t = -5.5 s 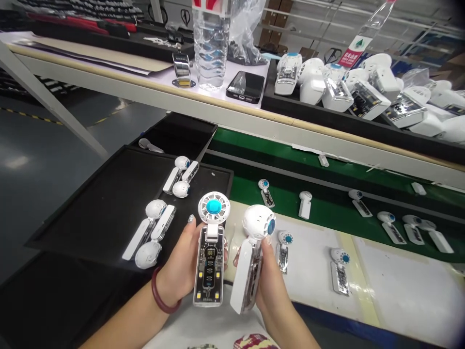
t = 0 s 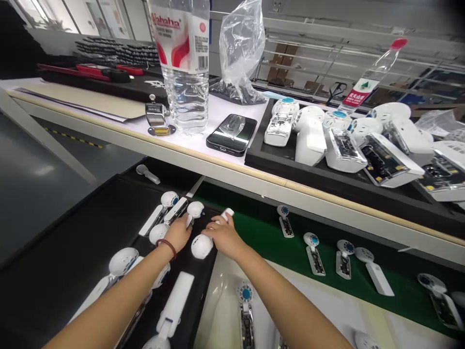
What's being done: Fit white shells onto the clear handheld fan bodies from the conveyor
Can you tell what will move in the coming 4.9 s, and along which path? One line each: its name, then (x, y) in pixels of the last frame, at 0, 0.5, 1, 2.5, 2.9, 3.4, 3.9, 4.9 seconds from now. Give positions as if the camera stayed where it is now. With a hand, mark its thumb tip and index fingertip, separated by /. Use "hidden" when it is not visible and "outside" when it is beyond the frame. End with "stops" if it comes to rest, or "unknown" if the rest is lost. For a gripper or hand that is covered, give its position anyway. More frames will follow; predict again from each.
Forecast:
white and clear handheld fan: (212, 235) (192, 237) (194, 232) stops
white and clear handheld fan: hidden hidden hidden (224, 306) outside outside outside outside
white and clear handheld fan: hidden hidden hidden (255, 286) (275, 307) (255, 328) outside outside
left hand: (193, 225)/(193, 216) (174, 215)/(168, 216) (175, 214)/(170, 215) (219, 272)/(214, 249) (157, 284)/(192, 294) (156, 331)/(172, 308) (176, 333)/(186, 294) (19, 272)/(27, 250)
right hand: (214, 237)/(202, 238) (201, 236)/(193, 227) unknown

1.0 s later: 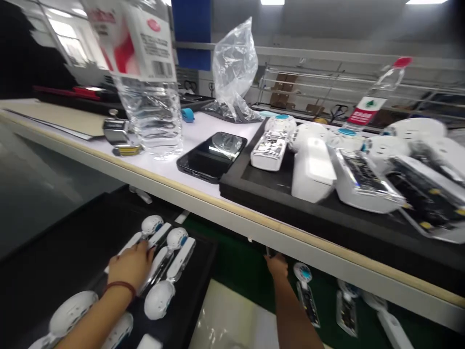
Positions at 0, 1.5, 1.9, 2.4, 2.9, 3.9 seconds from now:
left hand: (151, 247)/(145, 247) outside/(180, 315) outside outside outside outside

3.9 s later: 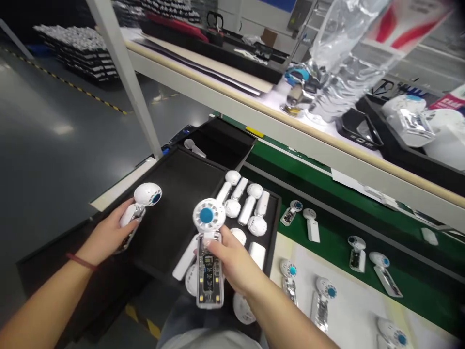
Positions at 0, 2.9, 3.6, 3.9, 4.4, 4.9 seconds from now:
white and clear handheld fan: (137, 212) (125, 198) stops
white and clear handheld fan: (209, 254) (136, 209) stops
white and clear handheld fan: hidden (287, 274) (260, 285) (242, 274) (156, 211) (149, 215)
white and clear handheld fan: hidden (345, 283) (299, 296) (284, 288) (187, 241) (161, 236)
left hand: (140, 216)/(135, 199) (280, 230)/(306, 260) (265, 253)/(285, 265) (249, 251)/(259, 246) (154, 223)/(155, 213) (143, 206)/(138, 207)
right hand: (207, 239)/(205, 221) (392, 295)/(342, 271) (337, 263)/(294, 248) (320, 256)/(278, 248) (191, 234)/(177, 232) (152, 234)/(153, 234)

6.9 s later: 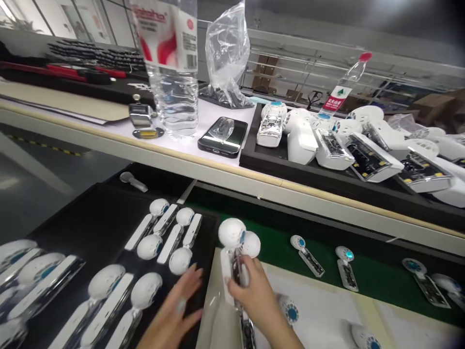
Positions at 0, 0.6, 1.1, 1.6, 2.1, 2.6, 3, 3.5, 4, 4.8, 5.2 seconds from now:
white and clear handheld fan: (232, 257) outside outside outside outside (58, 282) (79, 212) (76, 210) (73, 207) stops
white and clear handheld fan: (249, 252) outside outside outside outside (96, 310) (93, 218) (78, 218) stops
white and clear handheld fan: (307, 255) (307, 255) (307, 255) (307, 255) (307, 255) (307, 255) (307, 255) (307, 255) (307, 255) (212, 261) (177, 308)
white and clear handheld fan: (347, 268) (347, 268) (347, 268) (347, 268) (347, 268) (347, 268) (347, 268) (347, 268) (347, 268) (228, 248) (243, 315)
left hand: (179, 286)/(195, 265) (130, 326)/(179, 340) outside outside/(121, 343) outside/(88, 333) (24, 279)/(66, 247) (74, 211)/(76, 206) unknown
right hand: (232, 277)/(235, 262) outside/(219, 320) outside outside (125, 342)/(130, 314) (57, 290)/(100, 246) (81, 222)/(67, 224) (174, 198)/(173, 189) (237, 237)/(246, 237) (201, 288)/(209, 270) outside/(263, 292)

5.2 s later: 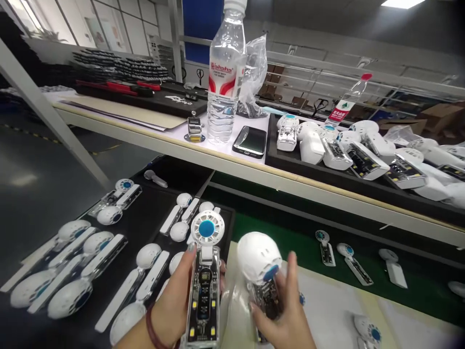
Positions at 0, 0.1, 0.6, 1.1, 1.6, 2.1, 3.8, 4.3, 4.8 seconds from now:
white and clear handheld fan: (205, 279) (202, 281) (206, 294) (187, 292) (167, 282) (134, 201) hidden (140, 202) (140, 202)
white and clear handheld fan: (263, 281) (266, 290) (249, 323) (230, 323) (202, 298) (148, 229) hidden (151, 208) (151, 208)
white and clear handheld fan: (325, 247) (325, 247) (325, 247) (325, 247) (325, 247) (325, 247) (279, 228) (278, 241) (275, 304)
white and clear handheld fan: (354, 263) (354, 263) (354, 263) (354, 263) (354, 263) (354, 263) (289, 227) (287, 271) (296, 307)
left hand: (201, 246)/(219, 260) (199, 245)/(218, 266) (201, 263)/(220, 282) (193, 275)/(203, 282) (162, 283)/(177, 266) (138, 209)/(139, 202) unknown
right hand: (255, 293)/(283, 256) (249, 308)/(270, 265) (266, 285)/(236, 298) (247, 284)/(223, 275) (222, 265)/(201, 254) (169, 228)/(151, 224) (278, 246)/(281, 240) (292, 295)/(278, 265) (298, 283)/(271, 299)

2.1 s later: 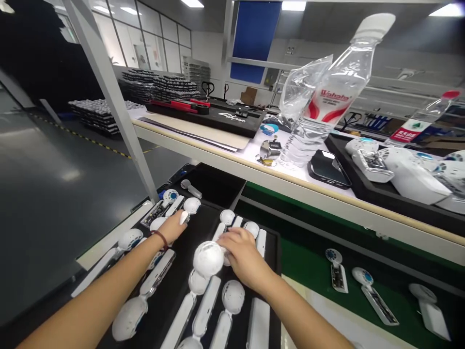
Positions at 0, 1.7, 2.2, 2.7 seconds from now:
white and clear handheld fan: (217, 252) hidden (202, 223) (202, 223)
white and clear handheld fan: (336, 269) (317, 262) (323, 286) outside
white and clear handheld fan: (373, 295) (331, 263) (367, 339) outside
right hand: (232, 252)/(214, 245) (327, 281)/(329, 274) outside/(371, 324) outside

